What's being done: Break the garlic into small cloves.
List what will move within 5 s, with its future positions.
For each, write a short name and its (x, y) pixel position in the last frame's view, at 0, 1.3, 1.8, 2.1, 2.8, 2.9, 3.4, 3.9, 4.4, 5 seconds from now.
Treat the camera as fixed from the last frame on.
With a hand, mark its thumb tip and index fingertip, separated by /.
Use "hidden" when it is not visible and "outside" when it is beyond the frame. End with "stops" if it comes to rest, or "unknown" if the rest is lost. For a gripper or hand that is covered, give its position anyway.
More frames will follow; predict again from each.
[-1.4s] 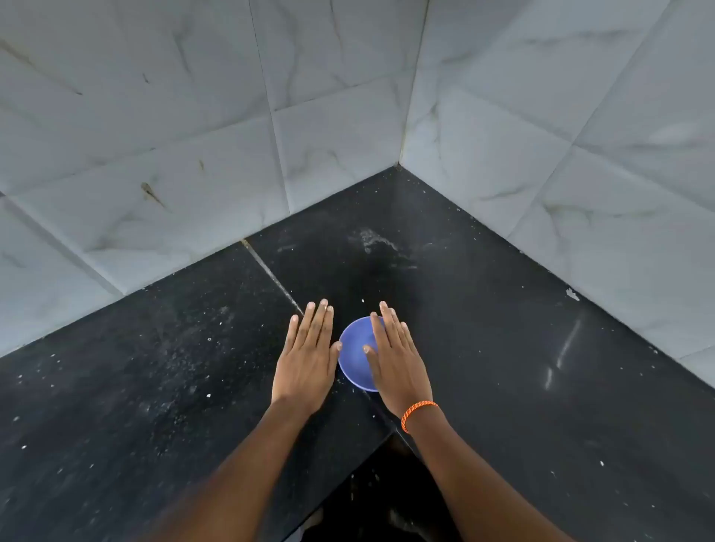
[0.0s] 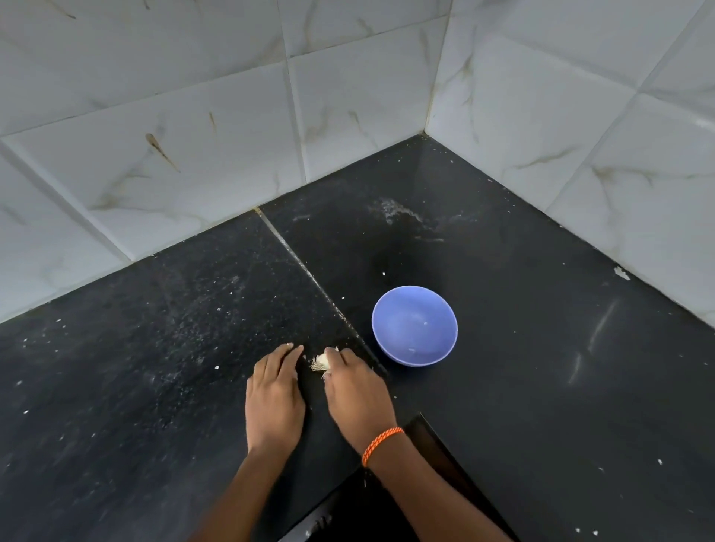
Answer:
white garlic bulb: (321, 362) (332, 356) (331, 359) (331, 361) (324, 355) (328, 355) (313, 348) (328, 356) stops
left hand: (290, 380)/(296, 353) (333, 365)/(330, 342) (334, 366)/(334, 354) (329, 362)/(332, 354) (320, 355)/(326, 342) (324, 357)/(332, 345) (307, 345)/(311, 336) (326, 357)/(326, 347) (329, 362)/(328, 355) (328, 361)/(329, 356)
right hand: (329, 372)/(327, 347) (343, 356)/(335, 329) (335, 356)/(333, 344) (342, 351)/(335, 337) (336, 354)/(332, 340) (332, 355)/(332, 343) (338, 353)/(332, 342) (330, 359)/(329, 343) (336, 353)/(325, 350) (338, 351)/(326, 346)

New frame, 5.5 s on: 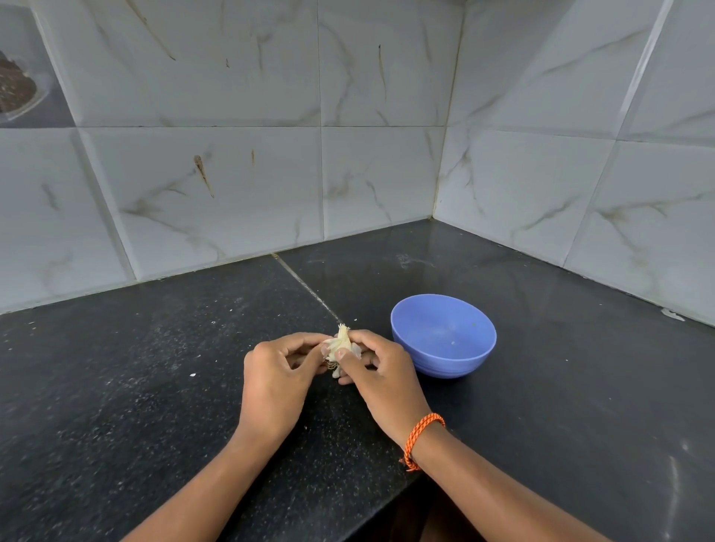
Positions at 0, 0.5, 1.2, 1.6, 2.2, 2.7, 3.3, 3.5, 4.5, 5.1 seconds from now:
white garlic bulb: (340, 346) (342, 345) (337, 341) (333, 341) (326, 336) (324, 333) (336, 337) (336, 338) (332, 350) (329, 345)
left hand: (324, 345)/(333, 336) (339, 348)/(344, 331) (335, 343)/(345, 329) (328, 340)/(335, 332) (319, 336)/(327, 328) (318, 334)/(322, 322) (329, 340)/(333, 326) (327, 342)/(332, 331) (326, 342)/(336, 336) (317, 335)/(330, 331)
right hand: (344, 349)/(340, 333) (345, 349)/(345, 329) (358, 344)/(346, 332) (355, 347)/(344, 336) (358, 348)/(349, 339) (350, 356)/(344, 354) (345, 339)/(339, 326) (342, 342)/(341, 333) (350, 346)/(343, 340) (352, 345)/(346, 342)

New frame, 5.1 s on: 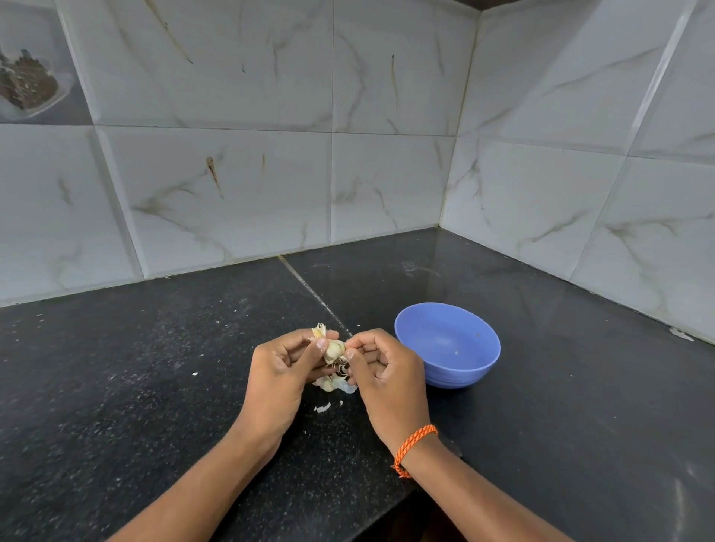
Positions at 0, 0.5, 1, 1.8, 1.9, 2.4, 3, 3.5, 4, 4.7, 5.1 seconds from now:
white garlic bulb: (332, 350) (328, 346) (335, 344) (336, 347) (338, 349) (338, 350) (345, 354) (337, 349) (343, 344) (331, 334) (339, 338)
left hand: (320, 339)/(333, 336) (325, 339)/(332, 334) (335, 350)/(339, 335) (325, 344)/(331, 340) (324, 343)/(331, 340) (310, 355)/(327, 324) (338, 351)/(337, 342) (323, 348)/(324, 340) (321, 353)/(326, 344) (331, 341)/(330, 319) (333, 348)/(339, 320)
right hand: (354, 351)/(349, 348) (349, 348)/(343, 340) (343, 346)/(343, 334) (339, 347)/(336, 334) (336, 349)/(337, 334) (347, 348)/(343, 336) (364, 338)/(355, 336) (348, 347)/(349, 339) (359, 340)/(357, 347) (344, 348)/(340, 345) (346, 339)/(349, 327)

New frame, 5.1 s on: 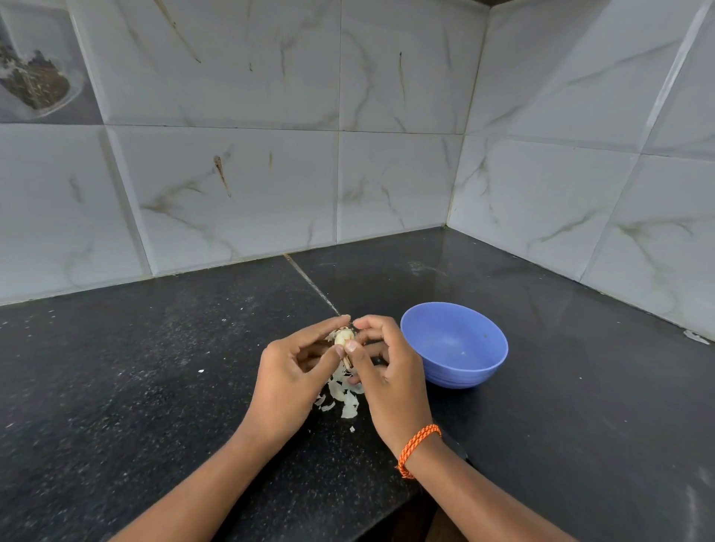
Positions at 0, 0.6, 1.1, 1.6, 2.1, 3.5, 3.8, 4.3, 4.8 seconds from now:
white garlic bulb: (344, 338) (348, 347) (337, 338) (329, 337) (342, 338) stops
left hand: (338, 347)/(345, 319) (347, 361)/(346, 321) (337, 345)/(338, 313) (327, 344)/(327, 311) (335, 348)/(340, 320) (343, 351)/(343, 340) (342, 353)/(342, 343) (341, 354)/(342, 343) (343, 348)/(345, 339)
right hand: (352, 338)/(354, 326) (361, 339)/(351, 334) (362, 340)/(355, 329) (365, 352)/(342, 337) (352, 342)/(346, 333) (357, 347)/(353, 330) (356, 349)/(350, 335) (356, 349)/(351, 334) (364, 348)/(352, 330)

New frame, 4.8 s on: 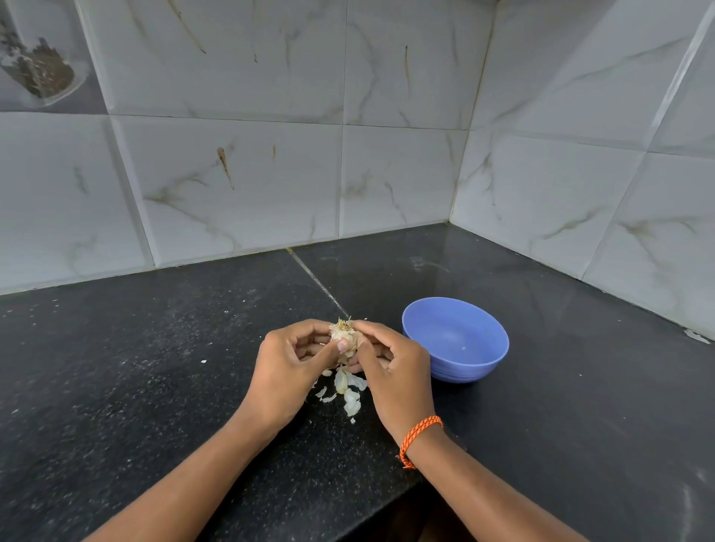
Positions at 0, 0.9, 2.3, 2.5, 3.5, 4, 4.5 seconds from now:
white garlic bulb: (345, 336) (328, 324) (338, 329) (328, 321) (346, 337) stops
left hand: (345, 340)/(347, 332) (328, 327)/(331, 327) (337, 335)/(339, 328) (322, 323)/(329, 321) (332, 328)/(338, 331) (336, 336)/(341, 331) (338, 337)/(341, 331)
right hand: (366, 342)/(353, 323) (356, 352)/(349, 340) (354, 337)/(350, 334) (354, 339)/(346, 327) (346, 339)/(348, 329) (343, 346)/(346, 340) (343, 339)/(348, 339)

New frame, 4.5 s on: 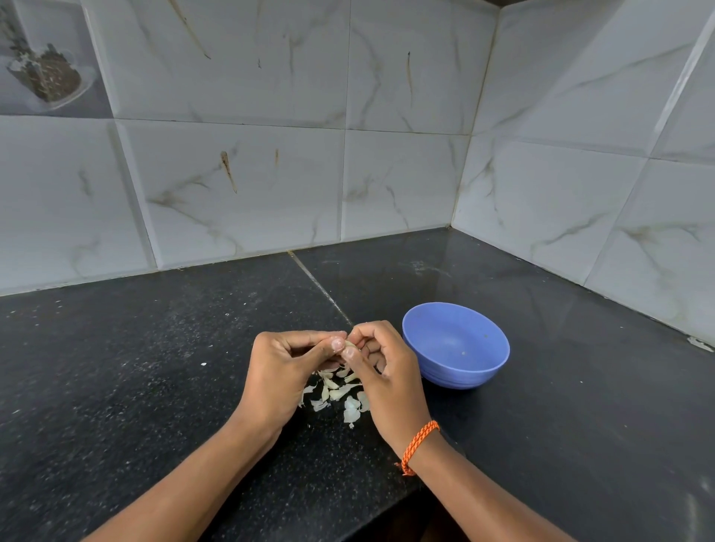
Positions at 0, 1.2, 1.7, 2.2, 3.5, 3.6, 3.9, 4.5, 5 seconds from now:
white garlic bulb: (345, 346) (321, 333) (328, 337) (335, 346) (337, 348) (336, 342) (335, 345) (320, 344) (327, 345)
left hand: (338, 341)/(340, 335) (323, 330)/(329, 322) (329, 334)/(336, 328) (340, 352)/(342, 331) (343, 344)/(358, 342) (330, 334)/(347, 339) (333, 342)/(345, 339) (316, 343)/(329, 325) (328, 343)/(332, 330)
right hand: (343, 343)/(347, 344) (350, 346)/(354, 344) (353, 342)/(346, 336) (351, 340)/(347, 324) (352, 341)/(350, 347) (351, 340)/(350, 346) (346, 347)/(345, 353) (353, 351)/(348, 348) (352, 350)/(344, 337)

